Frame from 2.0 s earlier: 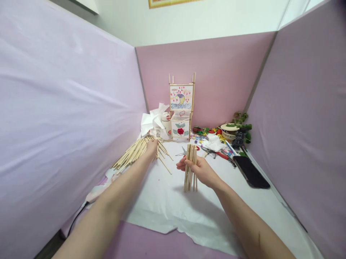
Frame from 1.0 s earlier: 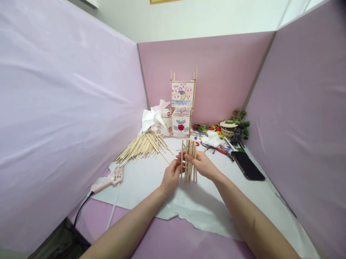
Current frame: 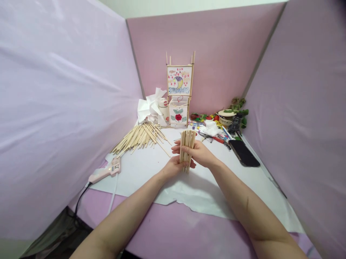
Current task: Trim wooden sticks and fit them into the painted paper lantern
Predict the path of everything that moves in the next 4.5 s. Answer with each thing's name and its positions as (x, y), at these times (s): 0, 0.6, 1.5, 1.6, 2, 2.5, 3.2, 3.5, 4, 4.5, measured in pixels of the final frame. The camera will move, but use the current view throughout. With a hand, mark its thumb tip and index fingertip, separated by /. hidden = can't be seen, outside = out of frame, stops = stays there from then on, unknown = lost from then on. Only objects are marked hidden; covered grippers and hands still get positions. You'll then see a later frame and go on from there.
bundle of long wooden sticks: (187, 151) (187, 151) (207, 162) (214, 167) (219, 172) stops
left hand: (191, 162)/(193, 165) (192, 168)/(195, 169) (214, 182)/(216, 183) (221, 186)/(222, 187) (226, 185)/(232, 184) (242, 224)/(255, 229) (172, 163)/(173, 163) (157, 153)/(159, 153) (156, 145)/(157, 141) (145, 143)/(145, 147)
right hand: (182, 147)/(176, 145) (183, 145)/(178, 147) (209, 140)/(205, 141) (221, 141)/(222, 138) (210, 162)/(203, 160) (210, 166)/(204, 159) (171, 149)/(168, 147) (168, 155)/(164, 153) (168, 159)/(163, 157) (167, 159)/(163, 159)

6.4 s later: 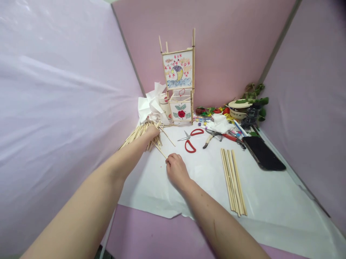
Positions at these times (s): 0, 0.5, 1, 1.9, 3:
small bunch of wooden sticks: hidden (156, 130) (159, 135) (177, 159) (182, 145)
right hand: (170, 163)/(165, 164) (170, 163)/(165, 164) (171, 162)/(165, 161) (182, 146)/(179, 148) (175, 150)/(173, 151)

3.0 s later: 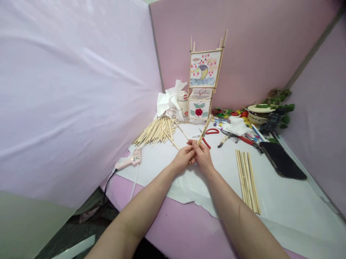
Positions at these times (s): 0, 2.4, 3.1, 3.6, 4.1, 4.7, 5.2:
single wooden stick: hidden (158, 127) (182, 130) (173, 126) (161, 122) hidden hidden
single wooden stick: hidden hidden hidden hidden hidden (170, 123) (181, 117)
left hand: (198, 149)/(199, 153) (160, 127)/(159, 127) (183, 135)/(182, 134) (174, 131)/(173, 129) (165, 130)/(164, 125) (170, 129)/(172, 129) (181, 117)/(184, 117)

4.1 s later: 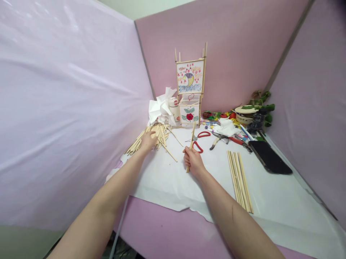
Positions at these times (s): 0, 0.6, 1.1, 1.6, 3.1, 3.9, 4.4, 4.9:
small bunch of wooden sticks: (191, 147) (191, 146) (192, 145) (201, 143) (188, 138) stops
single wooden stick: hidden (162, 130) (172, 123) (187, 142) hidden hidden hidden hidden
left hand: (157, 137)/(157, 133) (162, 136)/(165, 136) (172, 124)/(175, 123) (189, 139)/(187, 139) (190, 145)/(190, 145) (152, 139)/(154, 137) (161, 141)/(159, 141) unknown
right hand: (184, 146)/(186, 152) (185, 146)/(186, 151) (186, 144)/(186, 150) (196, 143)/(191, 145) (185, 148)/(183, 153) stops

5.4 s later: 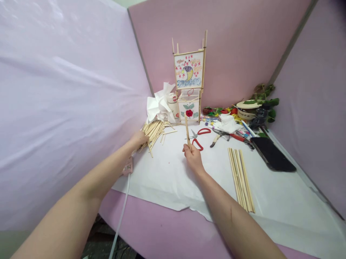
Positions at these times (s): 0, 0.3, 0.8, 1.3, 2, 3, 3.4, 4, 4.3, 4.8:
single wooden stick: hidden (142, 136) (133, 131) (179, 136) (187, 131) hidden hidden hidden hidden hidden
single wooden stick: hidden hidden hidden hidden hidden (142, 135) (139, 135) (177, 137) hidden hidden
left hand: (148, 138)/(145, 139) (147, 136)/(143, 139) (139, 133)/(134, 135) (183, 130)/(181, 130) (190, 144)/(194, 143) (150, 141)/(148, 142) (142, 136)/(141, 137) (172, 118)/(171, 124) (184, 120)/(184, 123) (185, 131)/(190, 126)

